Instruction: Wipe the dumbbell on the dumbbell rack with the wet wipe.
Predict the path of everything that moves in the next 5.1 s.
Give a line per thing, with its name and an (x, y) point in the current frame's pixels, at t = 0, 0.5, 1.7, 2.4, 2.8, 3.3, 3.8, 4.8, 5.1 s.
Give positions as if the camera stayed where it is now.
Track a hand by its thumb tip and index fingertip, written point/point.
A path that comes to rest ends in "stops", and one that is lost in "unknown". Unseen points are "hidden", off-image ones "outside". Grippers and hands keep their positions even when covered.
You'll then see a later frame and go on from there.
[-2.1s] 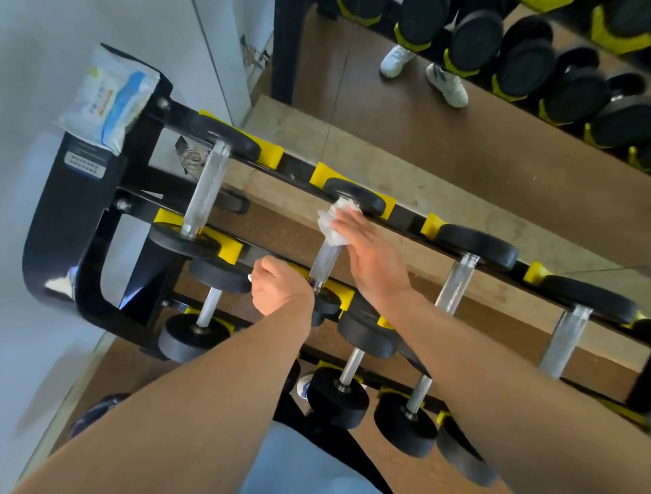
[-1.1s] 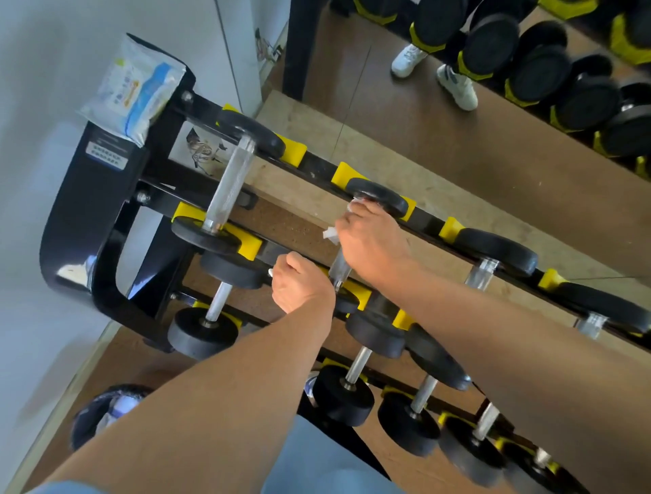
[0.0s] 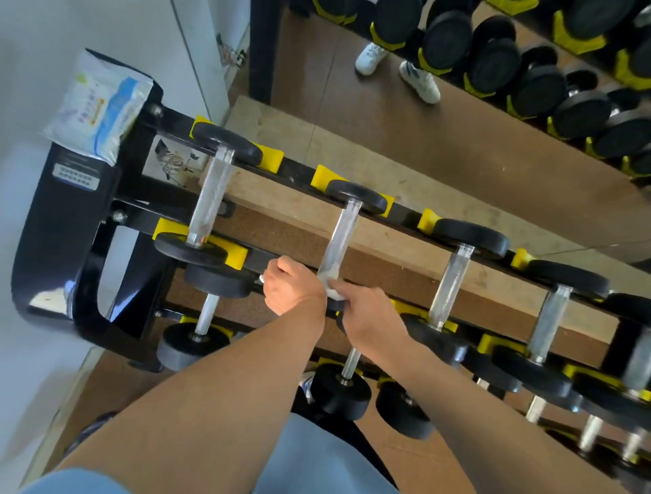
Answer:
white wet wipe: (334, 287) (336, 274) (325, 237) (315, 252) (389, 264) (336, 267) (353, 218) (473, 361) (511, 396)
left hand: (273, 264)/(290, 263) (280, 267)/(278, 266) (267, 276)/(281, 269) (269, 272)/(283, 264) (271, 271)/(285, 264) (273, 268)/(280, 263) (269, 267)/(278, 263) (463, 360)/(449, 367) (501, 404)/(493, 400)
right hand: (345, 301)/(331, 270) (344, 297)/(339, 262) (335, 250)/(330, 248) (329, 252)/(332, 256) (407, 252)/(409, 249) (329, 293)/(333, 284) (344, 238)/(350, 233) (481, 355)/(467, 347) (526, 393)/(518, 367)

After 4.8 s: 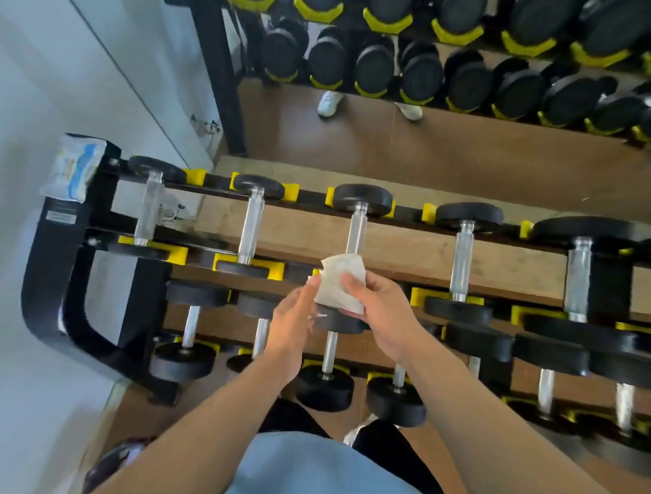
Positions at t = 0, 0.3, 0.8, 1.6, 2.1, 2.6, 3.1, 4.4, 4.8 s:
white wet wipe: (340, 282) (388, 312) (379, 326) (347, 231) (353, 249) (338, 270) (342, 253) (372, 218) (371, 263)
left hand: (318, 276)/(330, 296) (374, 317)/(378, 320) (374, 309)/(382, 313) (294, 278)/(305, 277) (298, 277)/(307, 275) (299, 277)/(307, 274) (299, 277)/(307, 274) (309, 263)/(318, 264) (312, 264)/(322, 264)
right hand: (342, 275)/(335, 273) (397, 304)/(395, 287) (398, 319)/(371, 303) (357, 249)/(347, 247) (357, 238)/(347, 242) (335, 270)/(341, 281) (352, 255)/(342, 252) (372, 217)/(363, 223) (372, 261)/(372, 266)

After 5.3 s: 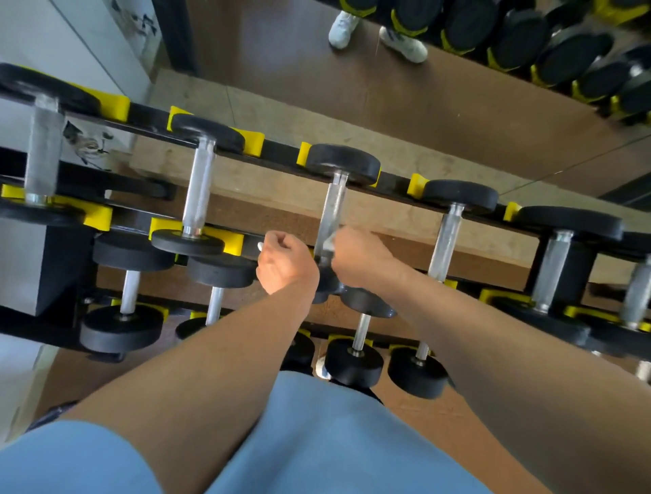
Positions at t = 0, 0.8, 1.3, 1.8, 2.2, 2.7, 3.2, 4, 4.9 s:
white wet wipe: (331, 243) (346, 260) (334, 259) (316, 217) (317, 218) (313, 250) (322, 204) (296, 196) (303, 235)
left hand: (279, 242)/(292, 243) (279, 241)/(291, 242) (278, 242)/(290, 240) (275, 241)/(285, 241) (272, 244)/(283, 241) (264, 250)/(275, 245) (265, 248)/(275, 243) (269, 246)/(279, 242) (269, 245)/(283, 244)
right hand: (337, 259)/(335, 252) (366, 265)/(361, 273) (354, 272)/(350, 278) (336, 212)/(318, 209) (338, 200)/(318, 193) (318, 257)/(311, 254) (333, 218)/(324, 213) (326, 195)/(307, 187) (315, 237)/(317, 237)

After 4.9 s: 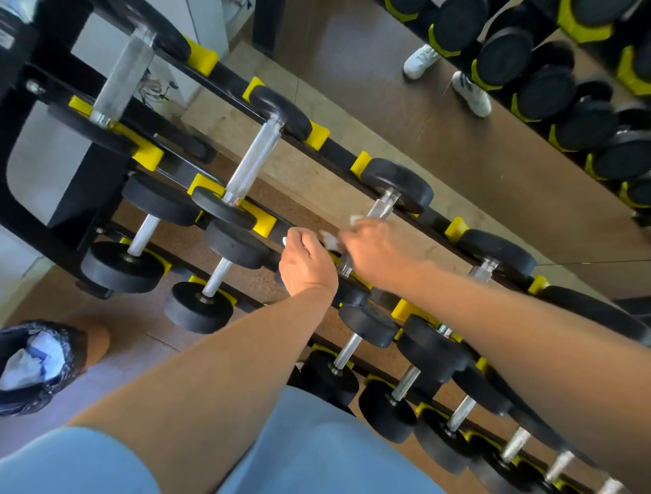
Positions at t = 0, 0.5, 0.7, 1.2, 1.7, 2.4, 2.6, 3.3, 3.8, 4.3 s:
white wet wipe: (336, 238) (389, 251) (361, 266) (354, 252) (351, 212) (409, 301) (411, 309) (473, 360) (514, 397) (521, 397)
left hand: (300, 237)/(312, 240) (302, 237)/(316, 239) (304, 235)/(316, 238) (306, 235)/(318, 239) (305, 236)/(317, 239) (373, 258)/(334, 254) (363, 258)/(340, 241) (383, 316)/(391, 324) (429, 380)/(436, 411) (443, 366)/(442, 375)
right hand: (347, 245)/(347, 245) (390, 250)/(386, 254) (366, 265)/(359, 275) (335, 276)/(339, 272) (368, 229)/(359, 221) (429, 291)/(409, 297) (433, 301)/(414, 307) (494, 342)/(481, 335) (509, 398)/(515, 368) (527, 385)/(535, 373)

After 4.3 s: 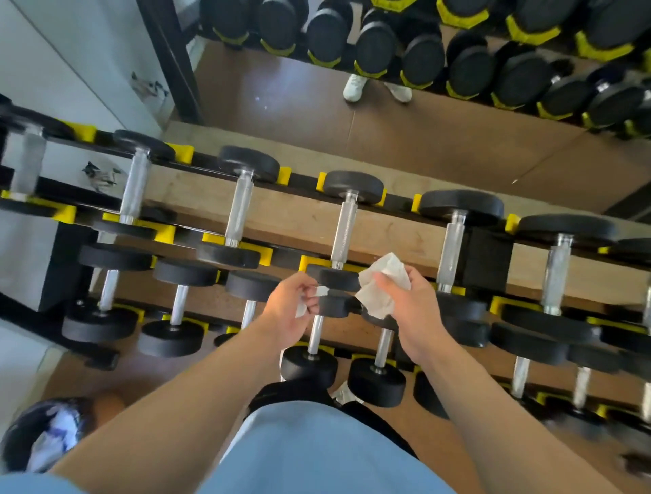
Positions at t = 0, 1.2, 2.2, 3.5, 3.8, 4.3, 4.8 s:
white wet wipe: (381, 285) (329, 190) (330, 257) (330, 256) (330, 255) (321, 235) (338, 196)
left hand: (316, 285)/(310, 290) (287, 233)/(302, 257) (288, 237)/(305, 255) (280, 254)/(301, 254) (283, 255)/(303, 252) (286, 252)/(307, 254) (291, 252)/(308, 251)
right hand: (378, 271)/(389, 262) (337, 204)/(332, 199) (332, 258)/(336, 269) (326, 247)/(328, 264) (331, 262)/(338, 271) (336, 241)/(339, 252) (345, 213)/(338, 198)

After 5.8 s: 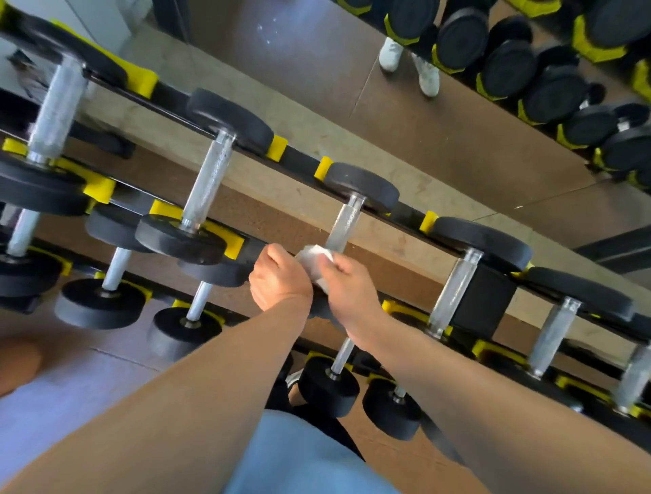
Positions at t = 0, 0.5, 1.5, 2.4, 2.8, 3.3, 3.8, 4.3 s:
white wet wipe: (316, 263) (309, 269) (344, 203) (318, 255) (370, 260) (375, 293) (376, 307) (393, 315)
left hand: (270, 255)/(281, 257) (262, 255)/(282, 254) (264, 253)/(282, 250) (263, 250)/(287, 252) (266, 247)/(285, 251) (350, 265)/(319, 259) (301, 259)/(301, 270) (325, 269)/(308, 276)
right hand: (318, 255)/(307, 268) (311, 277)/(307, 283) (360, 221)/(351, 192) (332, 275)/(316, 254) (387, 246)/(374, 242) (395, 289)/(383, 281) (397, 304)/(386, 292) (415, 312)/(408, 292)

